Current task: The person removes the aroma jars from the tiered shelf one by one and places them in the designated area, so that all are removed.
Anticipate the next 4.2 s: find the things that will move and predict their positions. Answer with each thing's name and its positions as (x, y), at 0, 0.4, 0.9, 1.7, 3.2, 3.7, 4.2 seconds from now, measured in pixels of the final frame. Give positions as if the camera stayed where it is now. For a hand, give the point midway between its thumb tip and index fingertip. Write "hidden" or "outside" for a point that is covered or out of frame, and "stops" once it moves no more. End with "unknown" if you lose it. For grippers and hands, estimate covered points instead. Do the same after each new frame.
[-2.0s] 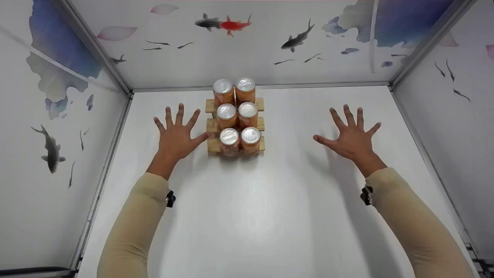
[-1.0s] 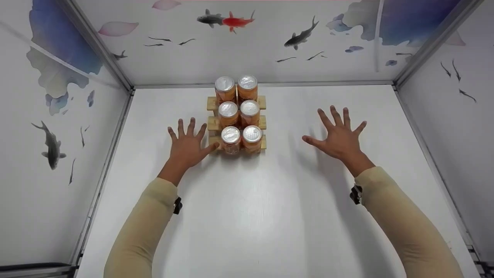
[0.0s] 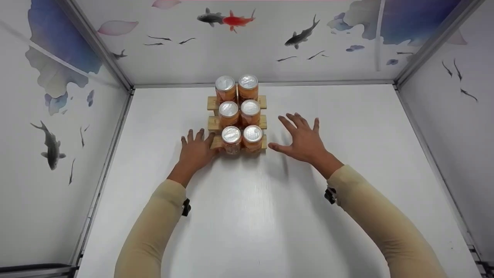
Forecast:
orange can with silver lid: (252, 138) (252, 138) (252, 138) (253, 137) (284, 132) (298, 132) (299, 131)
right hand: (278, 132) (266, 137) (257, 139) (253, 137) (285, 132) (299, 131) (301, 129)

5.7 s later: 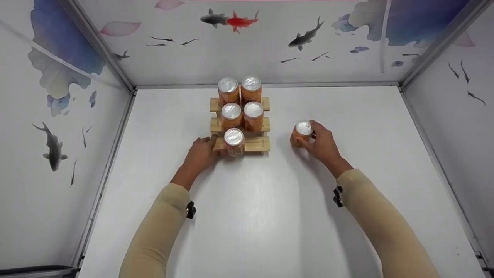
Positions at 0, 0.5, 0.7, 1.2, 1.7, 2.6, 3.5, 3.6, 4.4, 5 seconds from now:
right hand: (304, 132) (304, 132) (304, 133) (303, 133) (303, 133) (304, 130) (269, 132) (264, 137) (240, 141) (237, 141)

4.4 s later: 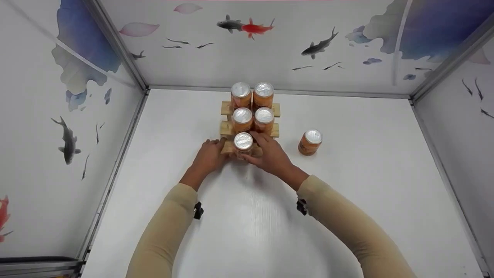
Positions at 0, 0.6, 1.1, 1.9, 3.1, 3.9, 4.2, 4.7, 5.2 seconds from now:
orange can with silver lid: (243, 144) (244, 145) (252, 146) (286, 150) (326, 153) (333, 143) stops
right hand: (249, 146) (246, 145) (254, 147) (287, 151) (329, 153) (335, 141) stops

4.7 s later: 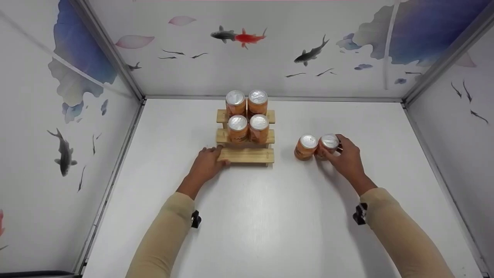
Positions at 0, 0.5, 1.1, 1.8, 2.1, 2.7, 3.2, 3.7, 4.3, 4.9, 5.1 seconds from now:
orange can with silver lid: (259, 128) (259, 128) (259, 128) (259, 128) (259, 128) (259, 128) (259, 128) (259, 128) (266, 129) (287, 125) (294, 125)
right hand: (330, 145) (331, 143) (322, 133) (301, 129) (291, 128) (272, 128) (261, 127) (261, 125) (268, 126) (290, 122) (297, 122)

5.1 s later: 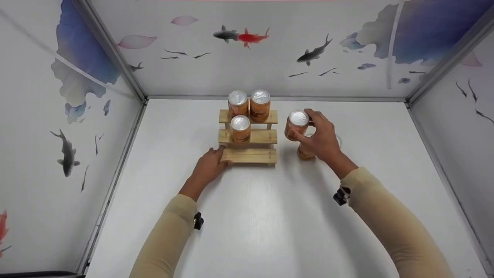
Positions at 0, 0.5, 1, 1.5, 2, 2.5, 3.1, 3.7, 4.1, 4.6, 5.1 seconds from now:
orange can with silver lid: (296, 125) (312, 124) (325, 125) (339, 126) (352, 126) (359, 130) (353, 142) (350, 146) stops
right hand: (300, 122) (315, 122) (328, 122) (343, 123) (355, 123) (362, 127) (356, 140) (353, 143) (353, 144) (353, 143) (353, 138)

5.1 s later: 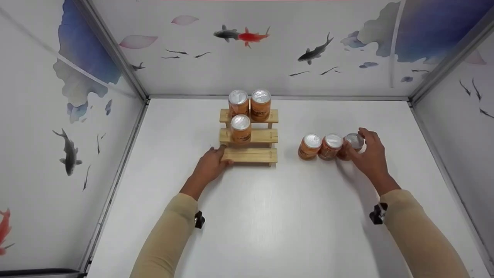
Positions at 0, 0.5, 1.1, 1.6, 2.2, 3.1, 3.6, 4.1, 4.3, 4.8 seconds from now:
orange can with silver lid: (241, 128) (241, 128) (241, 128) (241, 128) (241, 128) (241, 128) (241, 127) (241, 128) (242, 128) (252, 129)
right hand: (354, 138) (338, 130) (304, 126) (284, 127) (265, 126) (247, 127) (244, 126) (243, 126) (244, 127) (252, 127)

